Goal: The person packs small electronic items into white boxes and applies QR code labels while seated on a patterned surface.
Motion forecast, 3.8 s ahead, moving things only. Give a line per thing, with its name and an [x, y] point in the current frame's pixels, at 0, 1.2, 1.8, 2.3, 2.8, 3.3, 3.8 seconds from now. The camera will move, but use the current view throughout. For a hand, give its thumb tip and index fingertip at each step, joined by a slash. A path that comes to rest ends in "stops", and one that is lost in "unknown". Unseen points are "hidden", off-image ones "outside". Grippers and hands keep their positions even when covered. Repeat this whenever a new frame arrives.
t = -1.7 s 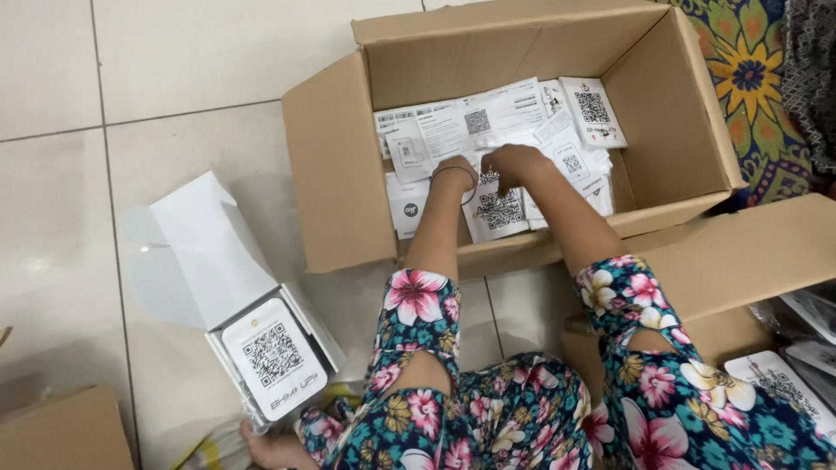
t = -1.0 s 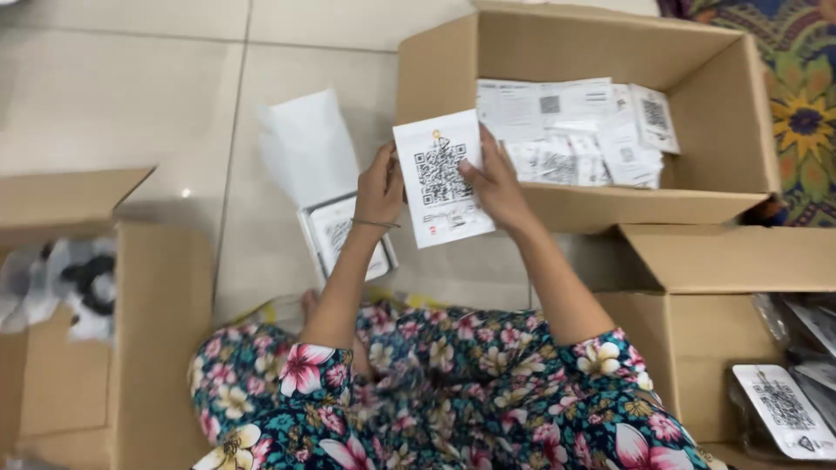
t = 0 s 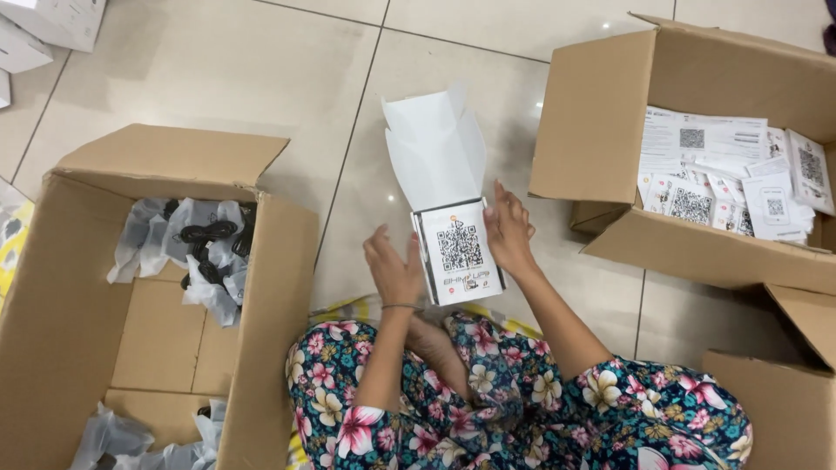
white Jio product box: [455, 248] [465, 261] [463, 231] [460, 214] [461, 220] [462, 232] [465, 230]
plastic-wrapped QR speaker device: hidden hidden [460, 213] [455, 188] [455, 192] hidden hidden
left hand: [417, 236]/[388, 224] [435, 294]/[437, 237] [446, 220]/[433, 203] [417, 206]/[416, 180] [423, 216]/[423, 185] [442, 286]/[434, 230] [463, 259]/[428, 208]
right hand: [485, 209]/[499, 185] [500, 289]/[491, 233] [487, 221]/[494, 215] [511, 187]/[508, 178] [514, 196]/[500, 179] [501, 262]/[498, 233] [474, 263]/[497, 240]

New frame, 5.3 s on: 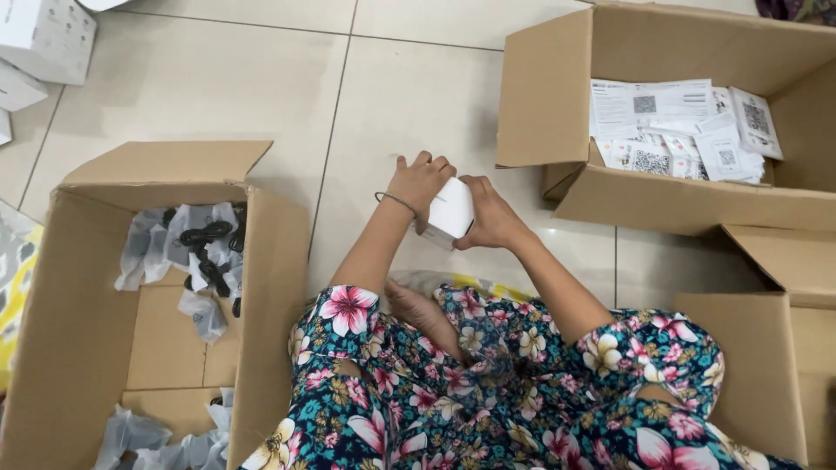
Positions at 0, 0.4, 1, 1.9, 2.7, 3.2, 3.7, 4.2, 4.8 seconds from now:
white Jio product box: [447, 211] [459, 232] outside outside hidden hidden hidden hidden hidden
white Jio product box: hidden hidden hidden hidden hidden outside outside [293, 435] [440, 246]
left hand: [416, 229]/[450, 176] [443, 264]/[446, 201] outside/[699, 398] outside [688, 446]/[742, 326] outside outside outside/[256, 380] [503, 314]/[505, 246]
right hand: [457, 247]/[463, 178] [478, 263]/[466, 200] outside outside [770, 417]/[804, 355] outside outside [403, 347]/[387, 253] [460, 321]/[482, 273]

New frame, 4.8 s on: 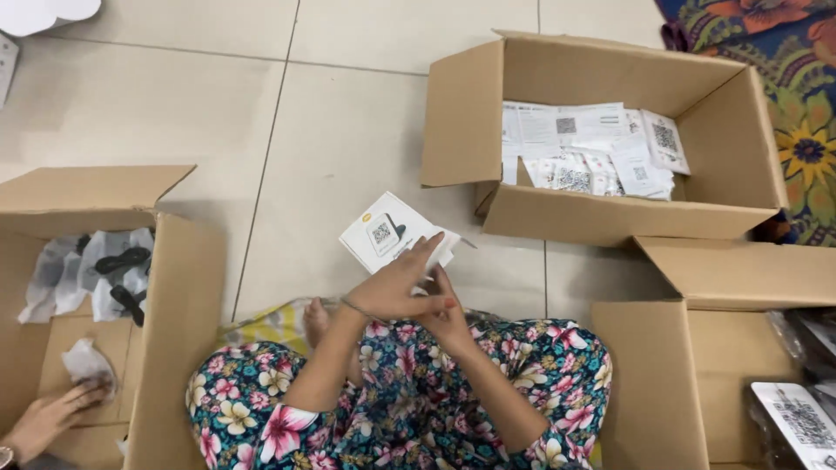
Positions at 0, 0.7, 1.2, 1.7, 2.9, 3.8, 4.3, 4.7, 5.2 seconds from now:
white Jio product box: [392, 239] [386, 270] [357, 262] stops
plastic-wrapped QR speaker device: [797, 422] [797, 422] [797, 422] [792, 433] [470, 296] [401, 280] [350, 260] [353, 258] [349, 266]
left hand: [446, 295]/[448, 236] [402, 203]/[409, 167] [445, 271]/[438, 208] [737, 395]/[745, 363] [480, 271]/[471, 256] [384, 247]/[379, 256] [351, 227]/[328, 224] [351, 226]/[325, 216] [429, 198]/[431, 186]
right hand: [414, 308]/[434, 266] [395, 314]/[395, 291] [461, 319]/[459, 279] [804, 436]/outside [497, 275]/[495, 284] [428, 267]/[431, 251] [378, 245]/[392, 236] [379, 241]/[392, 226] [429, 227]/[427, 214]

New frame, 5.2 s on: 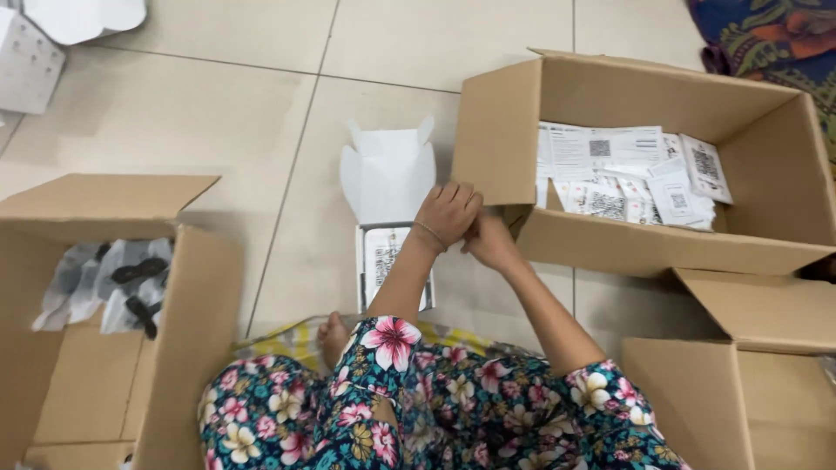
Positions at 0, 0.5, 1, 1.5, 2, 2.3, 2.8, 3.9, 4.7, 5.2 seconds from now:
white Jio product box: [392, 268] [392, 268] [392, 268] [392, 268] [392, 268] [392, 268] [396, 249] [384, 268] [399, 260] [394, 266]
plastic-wrapped QR speaker device: [388, 264] [388, 264] [388, 264] [388, 264] [388, 264] hidden hidden hidden hidden [395, 245]
white QR code card packet: [598, 202] [598, 202] [585, 227] [590, 199] [432, 218] [403, 247] [406, 252] [397, 264] hidden hidden
left hand: [470, 208]/[473, 197] [565, 177]/[564, 169] [550, 205]/[540, 196] [582, 184]/[560, 156] [423, 191]/[395, 167] [386, 241]/[378, 226] [348, 178]/[351, 193] [369, 282]/[368, 221] [380, 276]/[384, 242] [351, 253]/[370, 228]
right hand: [468, 238]/[466, 224] [587, 216]/[586, 183] [573, 235]/[571, 216] [595, 176]/[601, 175] [456, 198]/[460, 190] [418, 238]/[427, 218] [429, 191]/[433, 194] [429, 237]/[421, 218] [434, 267]/[427, 257] [458, 249]/[443, 232]

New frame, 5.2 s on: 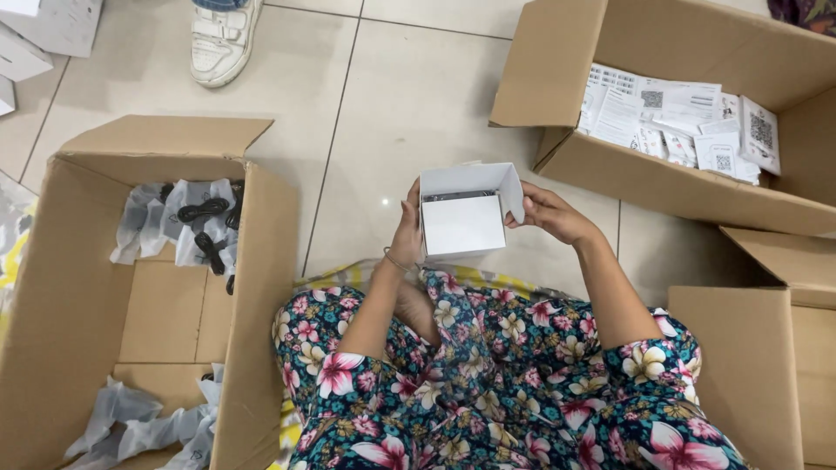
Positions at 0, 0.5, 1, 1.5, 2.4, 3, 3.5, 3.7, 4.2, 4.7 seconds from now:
white Jio product box: [464, 215] [466, 217] [469, 219] [469, 230] [478, 228] [499, 247] [605, 277] [759, 385] outside outside
left hand: [410, 202]/[424, 178] [422, 204]/[426, 181] [429, 214]/[427, 184] [454, 251]/[439, 212] [497, 271]/[450, 241] [452, 239]/[499, 203] [538, 248]/[540, 199] [649, 333]/[657, 273] outside outside
right hand: [523, 201]/[503, 184] [504, 207]/[499, 176] [507, 213]/[500, 186] [502, 236]/[498, 215] [507, 199]/[471, 187] [480, 287]/[520, 219] [632, 278]/[627, 250] [770, 398]/[741, 356] outside outside

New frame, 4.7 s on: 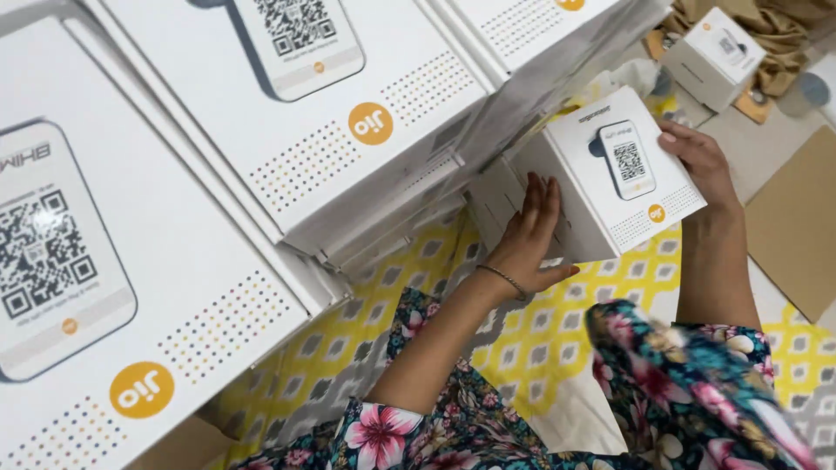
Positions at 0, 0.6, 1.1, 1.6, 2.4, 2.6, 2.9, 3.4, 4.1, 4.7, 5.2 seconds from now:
white Jio product box: [611, 176] [524, 225] hidden hidden hidden hidden hidden hidden hidden hidden hidden
left hand: [582, 271]/[549, 179] [452, 319]/[404, 250] outside outside outside outside outside outside outside outside outside
right hand: [665, 143]/[646, 125] [423, 285]/[416, 249] outside outside outside outside outside outside outside outside outside

